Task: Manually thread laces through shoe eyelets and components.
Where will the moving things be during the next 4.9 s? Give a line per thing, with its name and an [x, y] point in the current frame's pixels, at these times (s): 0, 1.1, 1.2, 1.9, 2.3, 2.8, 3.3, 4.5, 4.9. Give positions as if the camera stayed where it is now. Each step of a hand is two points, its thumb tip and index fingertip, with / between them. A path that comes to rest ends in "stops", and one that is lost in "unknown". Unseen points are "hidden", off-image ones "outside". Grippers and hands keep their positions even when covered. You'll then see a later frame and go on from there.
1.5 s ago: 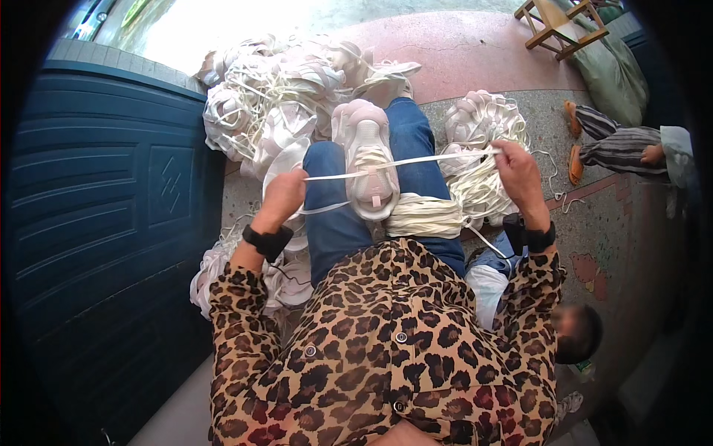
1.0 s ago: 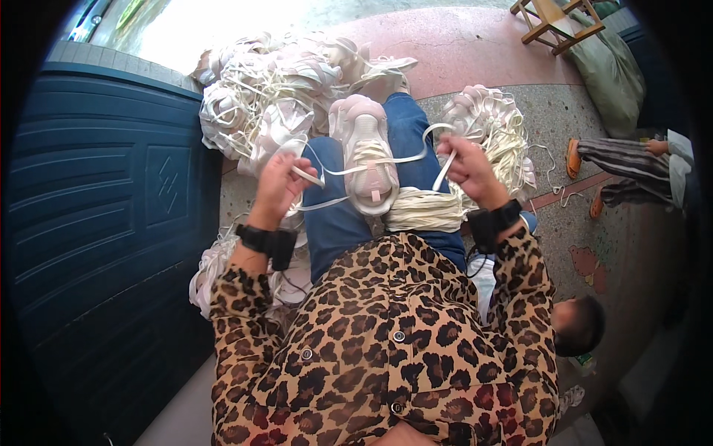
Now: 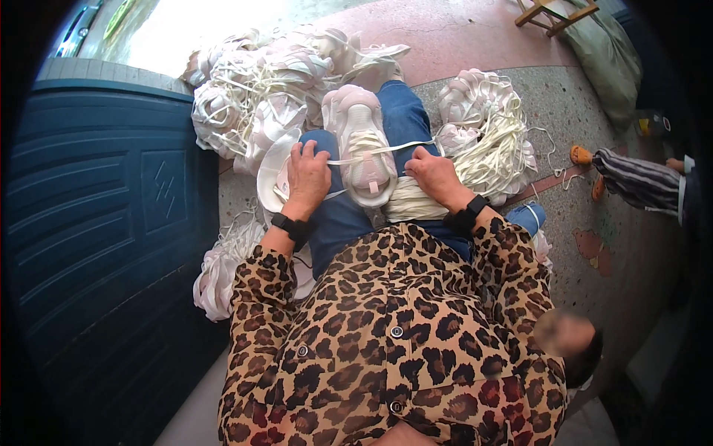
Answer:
left hand: [321, 165]/[323, 150] [326, 169]/[317, 167] [325, 169]/[317, 168] [274, 135]/[282, 133] [338, 166]/[338, 168] [340, 160]/[338, 161] [352, 162]/[342, 156] [349, 169]/[346, 158] [344, 160]/[343, 154]
right hand: [410, 174]/[410, 170] [389, 159]/[389, 157] [388, 160]/[387, 158] [393, 162]/[400, 162] [395, 159]/[394, 152] [441, 139]/[435, 140] [494, 181]/[492, 171] [542, 199]/[542, 196] [487, 157]/[485, 152]

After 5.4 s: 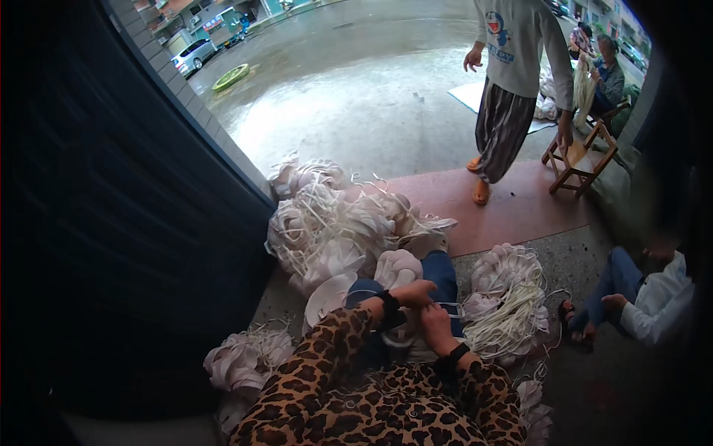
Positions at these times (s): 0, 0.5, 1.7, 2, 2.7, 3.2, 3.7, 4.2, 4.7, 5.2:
pink and white shoe upper: [398, 301] [399, 301] [402, 306] [401, 297] [406, 293] [406, 292] [413, 295] [404, 302] stops
flat white shoelace: [429, 304] [419, 298] [404, 306] [398, 302] [398, 299] [398, 297] [407, 298] [410, 301] [409, 297] [405, 301]
left hand: [431, 303]/[434, 290] [420, 292]/[422, 280] [376, 309]/[375, 308] [372, 310]/[374, 308] [369, 296]/[369, 301] [367, 289]/[369, 295] [372, 287]/[375, 287] [383, 304]/[383, 302] [383, 295]/[388, 301] [370, 305]/[371, 306]
right hand: [421, 320]/[421, 313] [411, 319]/[410, 313] [447, 288]/[441, 291] [386, 321]/[388, 320] [375, 312]/[378, 309] [372, 308]/[374, 309] [387, 314]/[385, 318] [494, 276]/[481, 282] [506, 252]/[494, 258] [428, 317]/[428, 316]

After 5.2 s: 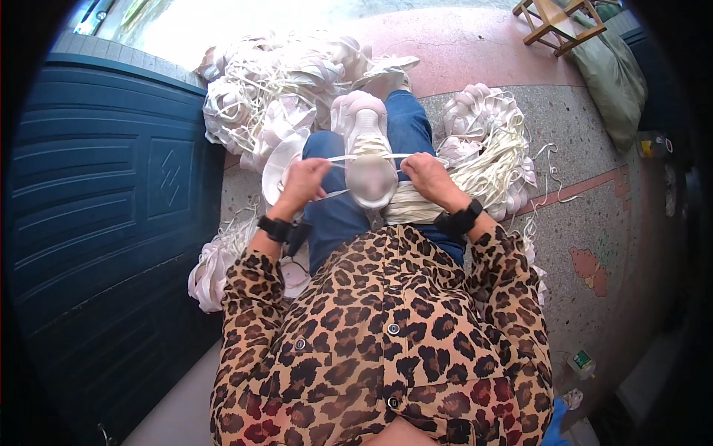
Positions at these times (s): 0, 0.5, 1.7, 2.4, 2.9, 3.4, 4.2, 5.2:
pink and white shoe upper: [281, 169] [281, 169] [281, 169] [281, 169] [281, 169] [281, 169] [305, 175] [328, 172]
left hand: [327, 166]/[329, 168] [337, 172]/[336, 173] [361, 180]/[360, 176] [376, 130]/[374, 135] [266, 174]/[256, 166] [275, 173]/[267, 176] [298, 222]/[290, 231] [306, 215]/[305, 222]
right hand: [405, 170]/[405, 170] [401, 172]/[400, 170] [398, 173]/[399, 171] [376, 122]/[377, 120] [468, 162]/[466, 158] [457, 168]/[457, 163] [276, 193]/[290, 190] [321, 187]/[325, 197]

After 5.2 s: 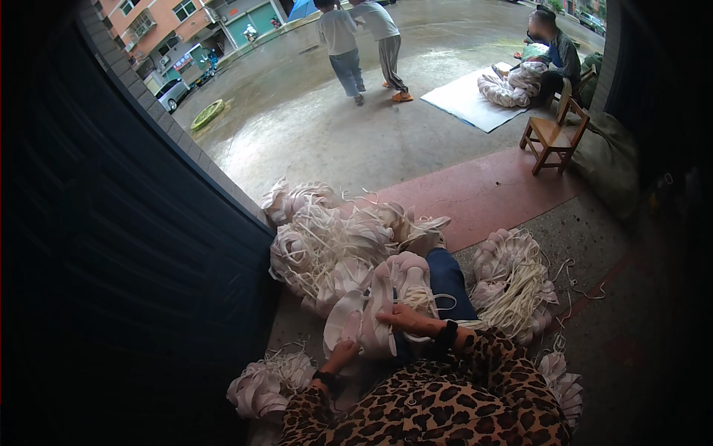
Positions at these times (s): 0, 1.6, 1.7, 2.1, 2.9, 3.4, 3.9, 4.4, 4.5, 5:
pink and white shoe upper: [381, 309] [410, 305] [409, 303] [407, 305] [393, 307] [398, 307] [412, 305] [405, 301] [405, 301] [402, 288]
flat white shoelace: hidden [399, 292] [399, 292] [394, 300] [388, 300] [394, 307] [411, 304] [404, 300] [404, 299] [410, 295]
left hand: [357, 344]/[355, 350] [406, 329]/[397, 329] [405, 331]/[396, 330] [394, 330]/[386, 334] [370, 287]/[366, 287] [386, 342]/[377, 337] [401, 326]/[395, 327] [392, 326]/[391, 324] [395, 327]/[393, 326] [326, 334]/[322, 333]
right hand: [378, 317]/[378, 325] [423, 328]/[419, 309] [424, 330]/[418, 311] [418, 334]/[413, 315] [407, 324]/[403, 315] [420, 317]/[418, 309] [442, 318]/[444, 314] [435, 317]/[436, 311] [433, 321]/[433, 314] [431, 302]/[432, 298]

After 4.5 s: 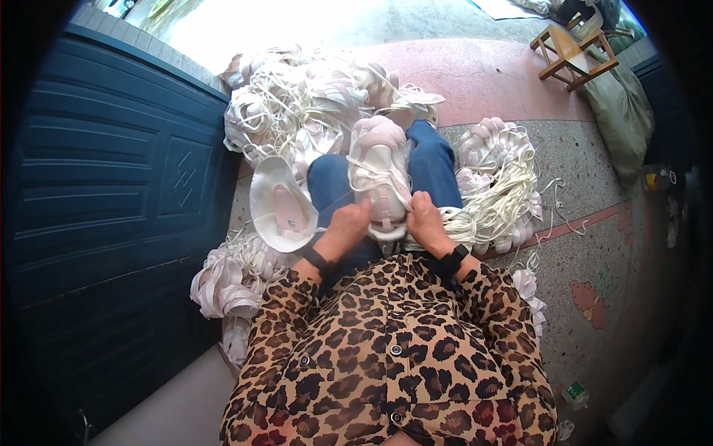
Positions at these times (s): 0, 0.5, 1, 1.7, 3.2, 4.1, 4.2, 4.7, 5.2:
pink and white shoe upper: [380, 183] [375, 168] [379, 168] [391, 187] stops
flat white shoelace: [379, 178] [387, 179] [395, 167] [399, 147] [395, 175] [382, 166] [382, 163] [402, 162] [398, 170]
pink and white shoe upper: [283, 206] [294, 194] [298, 185] hidden [302, 188] stops
left hand: [365, 214]/[363, 212] [283, 215]/[280, 213] [281, 193]/[277, 182] [402, 71]/[417, 87] [384, 181]/[385, 177] [348, 132]/[348, 125] [351, 129]/[355, 124] [299, 88]/[306, 79] [374, 170]/[371, 166]
right hand: [413, 211]/[414, 203] [415, 192]/[416, 186] [441, 155]/[435, 144] [437, 170]/[434, 162] [411, 183]/[408, 177] [404, 175]/[399, 171] [399, 169]/[393, 163] [568, 137]/[565, 152] [663, 242]/[662, 243]

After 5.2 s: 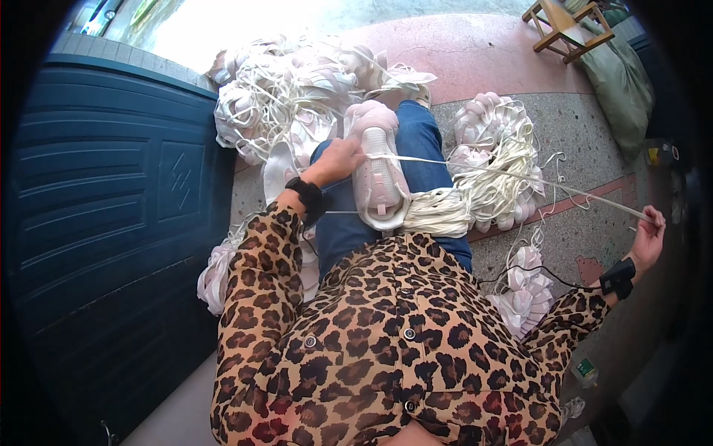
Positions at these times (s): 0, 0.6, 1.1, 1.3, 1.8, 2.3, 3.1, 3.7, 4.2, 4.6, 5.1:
left hand: [360, 158]/[357, 154] [246, 190]/[251, 178] [98, 140]/[106, 136] [153, 135]/[162, 136] [360, 173]/[360, 178] [354, 163]/[352, 164] [365, 162]/[357, 163] [354, 181]/[360, 167] [355, 177]/[359, 169] [356, 175]/[357, 167] [385, 170]/[378, 170]
right hand: [668, 220]/[666, 221] [676, 225]/[675, 218] [565, 126]/[556, 118] [420, 174]/[418, 171] [399, 163]/[398, 162] [393, 164]/[391, 162] [390, 174]/[396, 162] [397, 173]/[388, 164] [398, 174]/[387, 162] [397, 172]/[387, 162] [395, 168]/[387, 160]

